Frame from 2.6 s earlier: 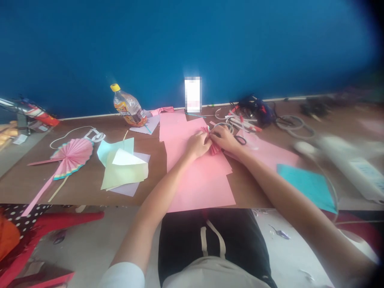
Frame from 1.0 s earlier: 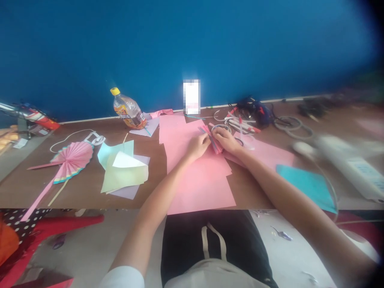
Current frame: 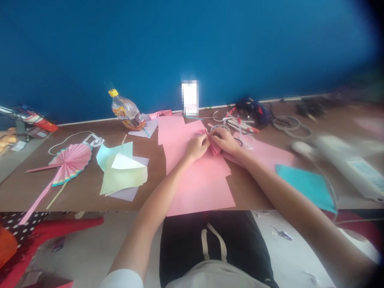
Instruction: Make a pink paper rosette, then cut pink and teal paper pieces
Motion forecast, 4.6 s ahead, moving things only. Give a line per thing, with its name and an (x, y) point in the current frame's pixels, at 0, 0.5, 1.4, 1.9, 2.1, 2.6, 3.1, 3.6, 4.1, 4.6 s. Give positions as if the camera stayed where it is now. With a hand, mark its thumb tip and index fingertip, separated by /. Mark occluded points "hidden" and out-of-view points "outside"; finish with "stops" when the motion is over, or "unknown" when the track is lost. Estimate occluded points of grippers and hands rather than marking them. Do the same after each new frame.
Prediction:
pleated pink paper bundle with teal edge: (211, 142) (210, 142) (211, 142) (211, 142) (211, 142) (210, 138) (209, 134) (209, 136) (196, 130) (196, 129)
black-handled scissors: (236, 142) (236, 142) (236, 142) (236, 142) (236, 142) (236, 142) (230, 140) (224, 138) (219, 137) (222, 136)
left hand: (208, 140)/(208, 144) (208, 141)/(209, 145) (209, 141)/(209, 144) (209, 142)/(210, 145) (209, 141)/(209, 147) (207, 139)/(208, 143) (206, 132)/(208, 133) (210, 136)/(210, 138) (200, 130)/(199, 129) (198, 131)/(198, 130)
right hand: (213, 136)/(211, 138) (211, 138)/(209, 140) (213, 135)/(213, 139) (212, 138)/(212, 140) (212, 137)/(213, 141) (215, 135)/(215, 138) (213, 131)/(213, 134) (212, 136)/(212, 137) (220, 138)/(223, 131) (231, 140)/(228, 129)

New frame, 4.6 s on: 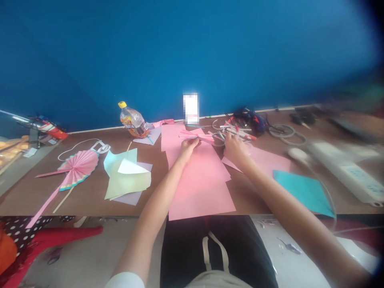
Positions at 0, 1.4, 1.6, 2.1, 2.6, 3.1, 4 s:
black-handled scissors: (221, 143) (216, 143) (216, 143) (214, 142) (214, 142) (213, 143) (212, 145)
right hand: (230, 147)/(227, 137) (221, 149)/(214, 139) (220, 148)/(214, 138) (222, 147)/(214, 138) (223, 146)/(214, 139) (222, 147)/(213, 139) (220, 150)/(212, 143)

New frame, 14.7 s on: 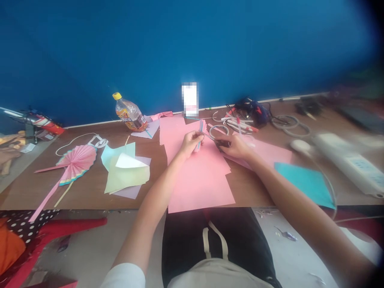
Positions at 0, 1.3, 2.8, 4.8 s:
pleated pink paper bundle with teal edge: (200, 135) (200, 135) (197, 129) (198, 126)
right hand: (222, 147)/(214, 140) (223, 147)/(213, 140) (224, 140)/(216, 129) (224, 141)/(216, 129)

